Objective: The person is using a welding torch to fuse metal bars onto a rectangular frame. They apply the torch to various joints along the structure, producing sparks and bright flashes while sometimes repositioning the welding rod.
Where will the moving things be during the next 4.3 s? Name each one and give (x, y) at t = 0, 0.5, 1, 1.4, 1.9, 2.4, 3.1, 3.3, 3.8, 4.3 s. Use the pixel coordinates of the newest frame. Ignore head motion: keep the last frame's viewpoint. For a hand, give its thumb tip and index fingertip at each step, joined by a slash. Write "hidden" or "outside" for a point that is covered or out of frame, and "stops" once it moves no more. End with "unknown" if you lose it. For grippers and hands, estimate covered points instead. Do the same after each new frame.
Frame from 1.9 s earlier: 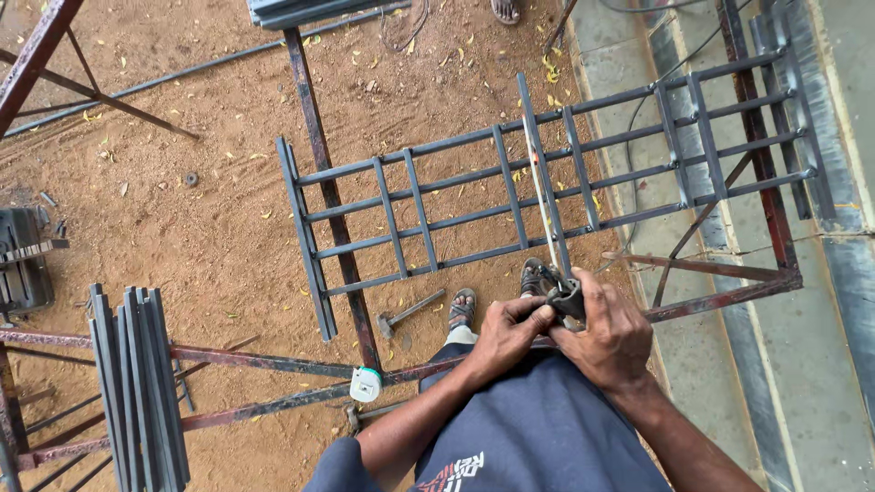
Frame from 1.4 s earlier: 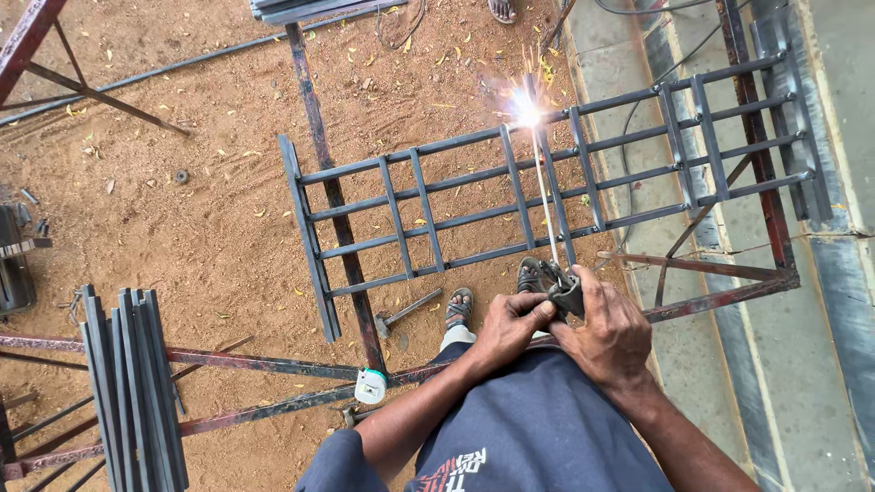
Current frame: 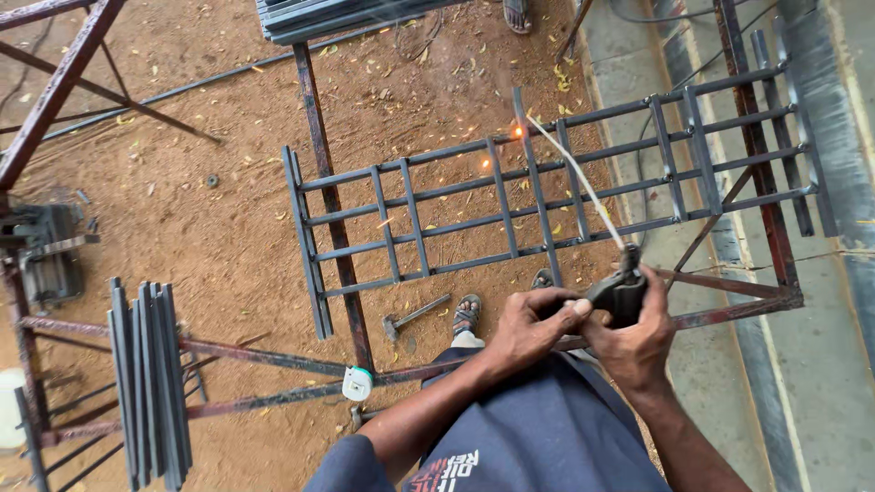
black welding electrode holder with rod: (622, 292) (635, 282) (628, 281) (625, 284) (618, 288) (616, 287) (639, 291) (645, 292) (657, 291) (635, 306)
left hand: (585, 307)/(585, 302) (617, 299)/(609, 298) (614, 302)/(604, 300) (613, 305)/(601, 301) (605, 308)/(593, 303) (603, 307)/(592, 302) (626, 313)/(608, 305) (637, 321)/(616, 308) (655, 335)/(633, 312) (625, 365)/(614, 321)
right hand: (576, 307)/(634, 268) (596, 293)/(628, 261) (603, 298)/(624, 263) (604, 300)/(618, 269) (596, 303)/(614, 269) (591, 303)/(609, 273) (605, 304)/(627, 270) (605, 306)/(634, 272) (632, 308)/(638, 269) (596, 335)/(638, 288)

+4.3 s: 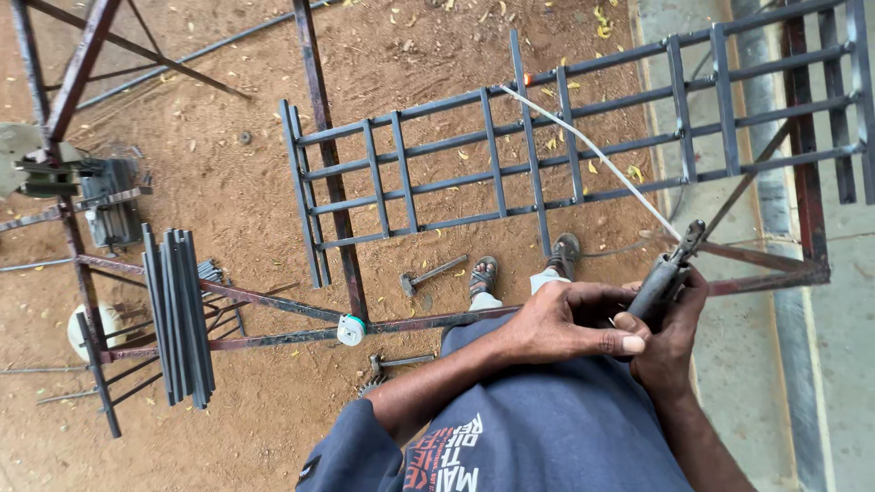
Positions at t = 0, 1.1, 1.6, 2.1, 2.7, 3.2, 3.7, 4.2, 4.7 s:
black welding electrode holder with rod: (662, 284) (591, 307) (475, 277) (471, 268) (477, 265) (476, 266) (475, 266) (464, 265) (575, 289)
left hand: (631, 348)/(634, 300) (531, 361)/(559, 311) (472, 290)/(488, 285) (486, 281)/(502, 280) (496, 279)/(512, 281) (496, 279)/(512, 279) (490, 279)/(508, 279) (481, 277)/(498, 275) (524, 304)/(542, 291)
right hand: (617, 312)/(674, 263) (538, 323)/(626, 273) (475, 306)/(463, 257) (464, 302)/(441, 258) (469, 301)/(444, 256) (470, 301)/(446, 256) (472, 301)/(448, 256) (464, 297)/(441, 257) (531, 313)/(610, 255)

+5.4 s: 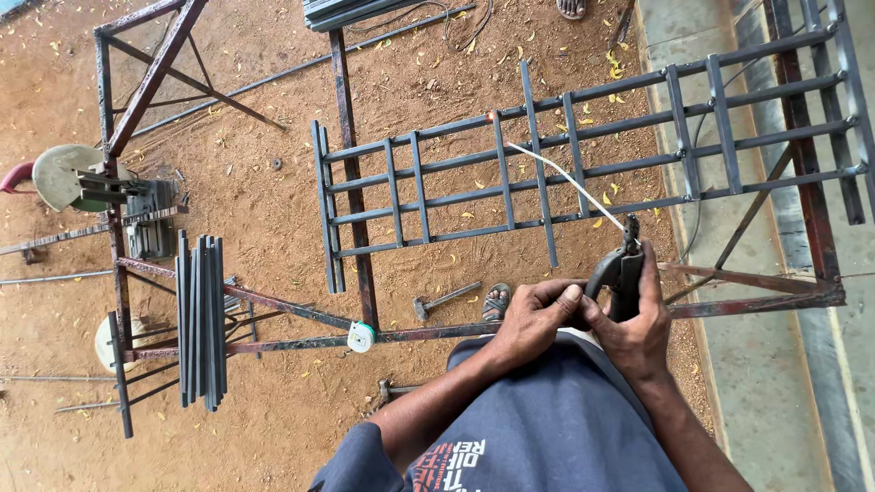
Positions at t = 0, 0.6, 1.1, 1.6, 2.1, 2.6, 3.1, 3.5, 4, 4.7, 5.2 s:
black welding electrode holder with rod: (622, 277) (622, 275) (618, 277) (618, 278) (614, 279) (493, 314) (481, 310) (482, 310) stops
left hand: (576, 292)/(588, 287) (581, 294)/(590, 287) (576, 297)/(586, 291) (577, 297)/(584, 291) (576, 296)/(584, 294) (485, 324)/(493, 317) (482, 331)/(496, 327) (486, 329)/(501, 324) stops
right hand: (580, 304)/(651, 244) (585, 306)/(649, 243) (580, 310)/(645, 243) (579, 312)/(645, 244) (571, 306)/(645, 247) (493, 331)/(497, 290) (476, 335)/(473, 292) (475, 330)/(473, 289) stops

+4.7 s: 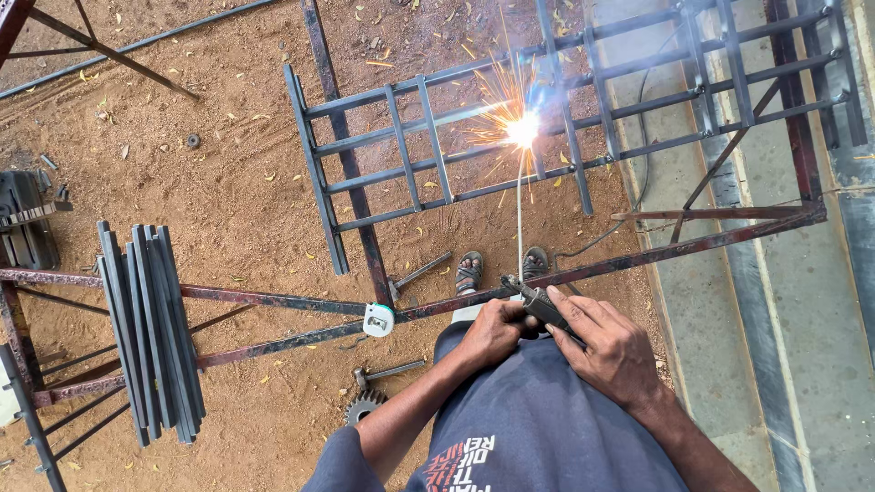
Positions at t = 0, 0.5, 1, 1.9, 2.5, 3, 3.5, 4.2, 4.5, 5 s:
black welding electrode holder with rod: (543, 305) (543, 303) (616, 303) (677, 279) (675, 278) (637, 293) (610, 308) stops
left hand: (534, 320)/(544, 319) (535, 319)/(544, 316) (573, 326)/(572, 314) (646, 298)/(638, 297) (648, 299)/(637, 300) (617, 322)/(608, 316) (585, 323)/(595, 312) (584, 323)/(595, 317) (590, 321)/(595, 318) (593, 318)/(598, 314)
right hand: (554, 332)/(552, 287) (553, 331)/(552, 285) (611, 322)/(634, 280) (645, 315)/(691, 244) (646, 320)/(687, 244) (633, 335)/(673, 270) (633, 325)/(634, 289) (626, 332)/(624, 312) (627, 332)/(624, 293) (624, 329)/(624, 289)

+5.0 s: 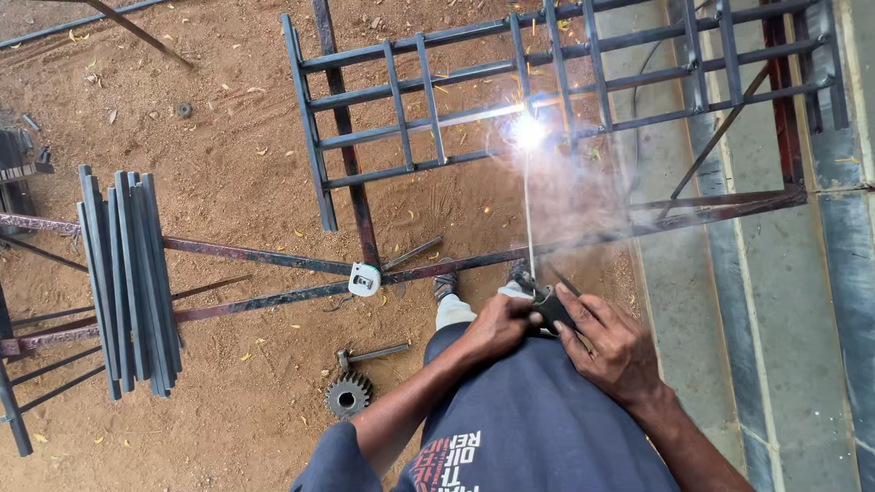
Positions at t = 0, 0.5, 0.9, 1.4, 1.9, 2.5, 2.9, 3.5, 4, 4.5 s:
black welding electrode holder with rod: (550, 306) (553, 307) (553, 306) (597, 270) (541, 273) (486, 252) (444, 253) (443, 241) stops
left hand: (539, 318)/(545, 314) (543, 320)/(549, 317) (544, 320)/(547, 315) (557, 303)/(563, 283) (502, 319)/(515, 294) (449, 276)/(470, 271) (437, 261)/(454, 264) (444, 249)/(464, 254) stops
right hand: (562, 327)/(562, 286) (565, 328)/(565, 287) (565, 330)/(566, 288) (585, 292)/(608, 236) (511, 299)/(548, 236) (454, 280)/(508, 220) (442, 268)/(440, 221) (439, 254)/(431, 214) stops

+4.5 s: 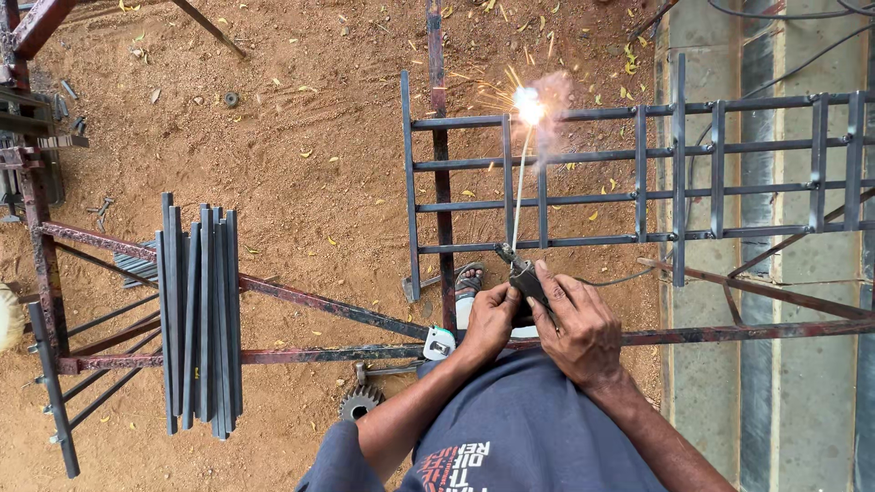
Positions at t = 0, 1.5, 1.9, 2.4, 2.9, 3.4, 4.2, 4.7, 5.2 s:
black welding electrode holder with rod: (526, 282) (501, 283) (498, 273) (501, 271) (497, 269) (495, 271) (604, 310) (589, 296) (583, 291)
left hand: (518, 285)/(535, 294) (496, 285)/(512, 290) (491, 276)/(508, 286) (493, 274)/(510, 287) (491, 273)/(509, 285) (489, 272)/(507, 284) (565, 314)/(564, 322) (561, 306)/(556, 317) (552, 304)/(549, 316)
right hand: (534, 302)/(540, 263) (516, 308)/(515, 268) (510, 300)/(509, 257) (511, 297)/(510, 257) (506, 296)/(508, 256) (505, 297)/(506, 256) (556, 340)/(637, 280) (552, 315)/(615, 268) (546, 318)/(609, 265)

